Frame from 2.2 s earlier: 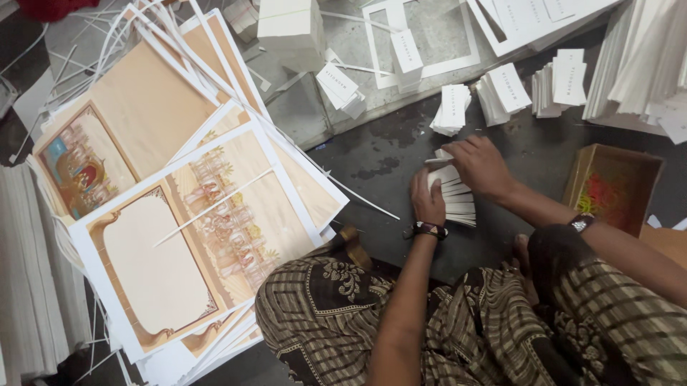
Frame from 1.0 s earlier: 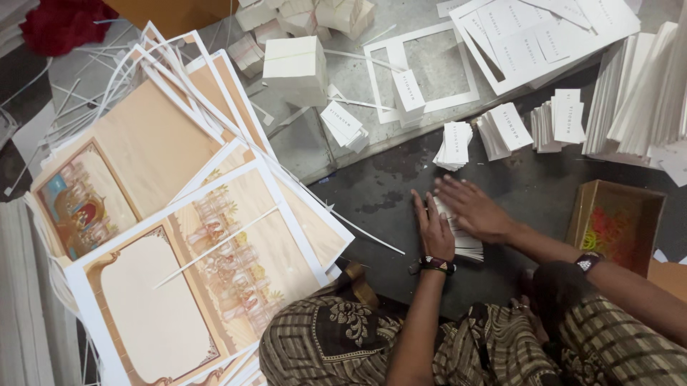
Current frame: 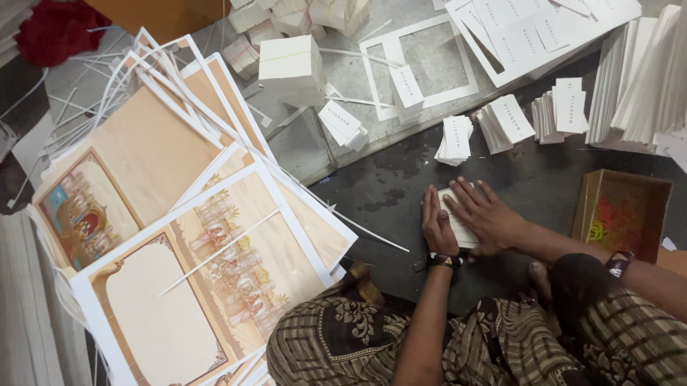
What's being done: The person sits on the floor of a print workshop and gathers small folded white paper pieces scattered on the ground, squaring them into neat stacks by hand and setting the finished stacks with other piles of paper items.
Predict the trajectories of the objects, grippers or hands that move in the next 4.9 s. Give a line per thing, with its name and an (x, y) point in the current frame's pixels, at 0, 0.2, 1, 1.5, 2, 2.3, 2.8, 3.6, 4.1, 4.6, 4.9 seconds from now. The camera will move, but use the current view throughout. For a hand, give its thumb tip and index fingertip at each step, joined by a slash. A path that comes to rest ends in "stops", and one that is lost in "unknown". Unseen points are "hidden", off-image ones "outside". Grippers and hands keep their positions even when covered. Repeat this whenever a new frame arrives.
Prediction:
stack of white cards: (458, 218) (453, 214) (463, 212) (465, 212) (468, 212) (472, 213) (471, 212) (466, 219) (464, 216) (461, 214) (451, 213)
left hand: (441, 209)/(434, 187) (437, 208)/(430, 184) (447, 206)/(431, 183) (447, 203)/(437, 187) (450, 201)/(442, 186) (453, 202)/(444, 186) (453, 201)/(444, 185) (450, 204)/(441, 183) (448, 203)/(438, 185) (445, 203)/(439, 184) (439, 205)/(423, 181)
right hand: (469, 252)/(446, 194) (467, 243)/(438, 187) (474, 216)/(484, 169) (475, 197)/(477, 170) (441, 145)/(466, 119) (449, 144)/(468, 116) (470, 156)/(466, 142) (469, 190)/(455, 180) (469, 206)/(472, 171) (464, 245)/(451, 190) (466, 242)/(435, 193)

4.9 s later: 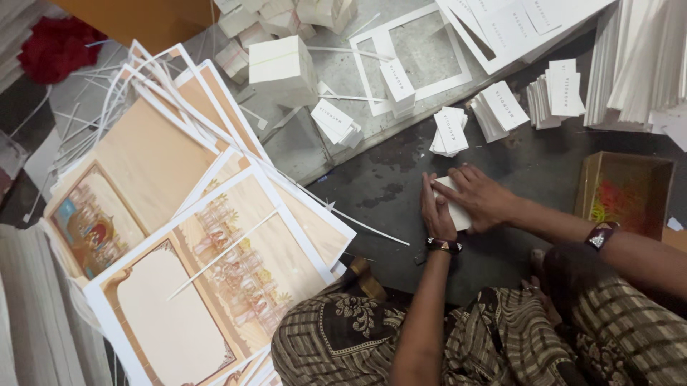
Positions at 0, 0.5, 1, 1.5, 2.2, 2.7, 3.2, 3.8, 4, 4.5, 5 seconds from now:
stack of white cards: (453, 204) (459, 200) (475, 218) (457, 227) (455, 241) (453, 223) (440, 222) (455, 221) (447, 225) (438, 222) (465, 233)
left hand: (439, 196)/(423, 173) (412, 204)/(395, 188) (475, 244)/(479, 210) (439, 251)/(462, 208) (416, 265)/(449, 222) (430, 247)/(457, 200) (426, 236)/(438, 207) (468, 247)/(427, 198) (458, 244)/(425, 197) (446, 244)/(416, 197) (437, 249)/(463, 209)
right hand: (469, 231)/(436, 185) (470, 229)/(461, 166) (477, 246)/(479, 178) (492, 200)/(474, 176) (490, 199)/(470, 190) (484, 181)/(477, 167) (458, 113)/(458, 102) (615, 164)/(616, 153) (619, 206)/(616, 196) (566, 194)/(572, 190) (517, 194)/(510, 191)

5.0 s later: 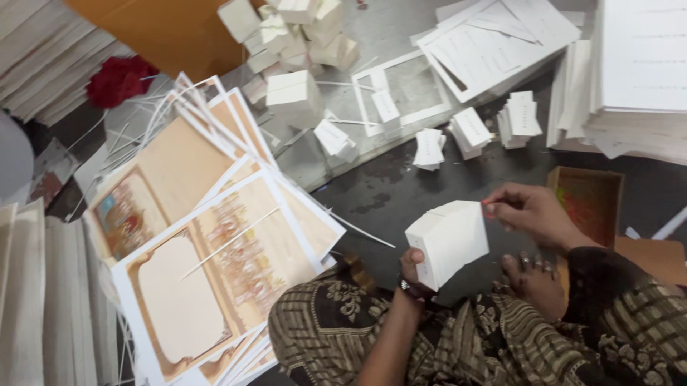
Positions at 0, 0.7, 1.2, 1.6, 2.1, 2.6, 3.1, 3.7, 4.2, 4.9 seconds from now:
stack of white cards: (448, 241) (435, 216) (399, 182) (401, 194) (460, 218) (464, 227) (451, 231) (326, 137) (290, 91) (285, 89)
red rubber band: (487, 207) hidden hidden (429, 192) (459, 226) (464, 230) hidden hidden hidden (278, 77)
left hand: (421, 254)/(447, 221) (421, 240)/(432, 182) (419, 199)/(361, 150) (399, 209)/(384, 156) (471, 248)/(437, 187) (474, 257)/(440, 202) (471, 253)/(445, 202) (355, 157)/(297, 133) (313, 90)/(251, 82) (422, 190)/(413, 185)
right hand: (495, 208)/(490, 206) (450, 133)/(454, 147) (415, 196)/(402, 199) (456, 186)/(447, 185) (468, 238)/(460, 167) (467, 238)/(469, 174) (444, 243)/(449, 198) (505, 292)/(502, 281) (492, 291)/(491, 288) (490, 191)/(487, 188)

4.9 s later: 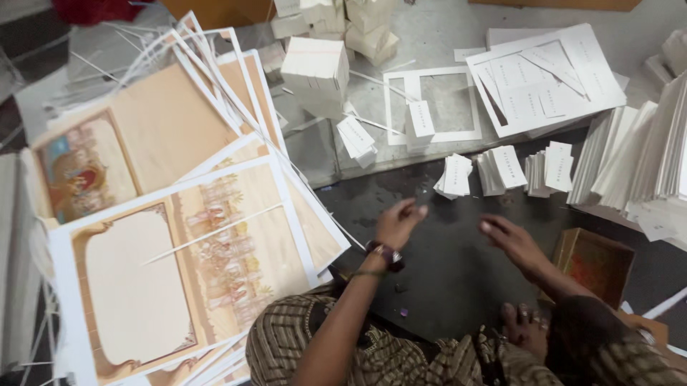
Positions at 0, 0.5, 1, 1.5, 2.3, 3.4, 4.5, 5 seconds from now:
stack of white cards: (501, 170) (501, 170) (495, 172) (507, 170) (472, 163) (462, 250) (470, 247) (467, 247)
left hand: (420, 210)/(410, 201) (451, 195)/(445, 188) (500, 165)/(469, 177) (506, 168)/(471, 166) (466, 149)/(461, 158) (434, 239)/(429, 219) (445, 232)/(439, 213) (441, 240)/(430, 215)
right hand: (487, 227)/(482, 221) (518, 195)/(529, 185) (504, 167)/(488, 172) (514, 169)/(496, 169) (471, 158)/(457, 159) (458, 282)/(445, 224) (464, 254)/(481, 212) (473, 248)/(481, 217)

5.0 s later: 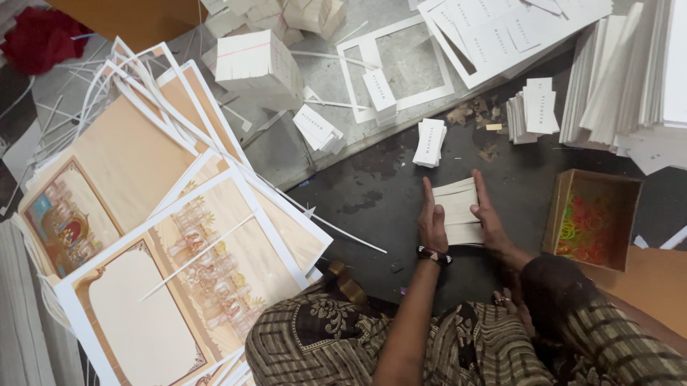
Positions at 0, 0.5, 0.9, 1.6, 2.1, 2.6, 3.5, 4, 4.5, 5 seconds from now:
stack of white cards: (457, 212) (461, 213) (455, 215) (455, 206) (470, 217) (473, 219) (474, 220) (476, 225) (481, 222) (461, 227)
left hand: (437, 206)/(425, 181) (433, 201)/(432, 179) (431, 201)/(434, 182) (392, 214)/(387, 196) (483, 257)/(451, 190) (476, 245)/(448, 189) (472, 249)/(448, 191) (475, 250)/(455, 191) (466, 249)/(462, 189) (448, 232)/(452, 191)
right hand: (473, 206)/(478, 172) (475, 204)/(478, 169) (463, 247)/(446, 182) (466, 240)/(448, 174) (477, 247)/(474, 176) (477, 254)/(476, 180) (492, 233)/(507, 169) (455, 198)/(461, 160) (488, 176)/(470, 170) (458, 197)/(456, 190)

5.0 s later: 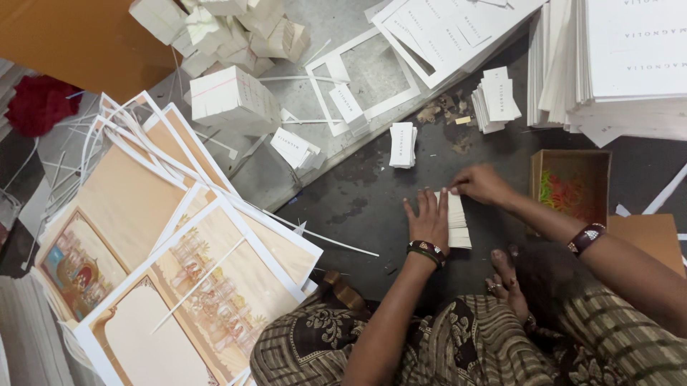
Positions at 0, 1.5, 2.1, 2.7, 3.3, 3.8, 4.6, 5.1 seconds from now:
stack of white cards: (455, 220) (401, 222) (445, 238) (447, 230) (394, 217) (428, 189) (239, 93) (238, 83)
yellow-green rubber band: hidden hidden hidden (496, 194) (426, 156) hidden hidden hidden
left hand: (444, 227)/(441, 186) (407, 245)/(408, 216) (442, 259)/(453, 231) (429, 260)/(455, 220) (372, 258)/(398, 181) (445, 219)/(383, 155) (282, 113)/(204, 111) (253, 73)/(166, 67)
right hand: (448, 191)/(445, 184) (424, 129)/(418, 119) (562, 194)/(562, 186) (503, 197)/(504, 188) (439, 161)/(426, 157) (432, 176)/(421, 183) (513, 208)/(502, 203) (523, 219)/(515, 214)

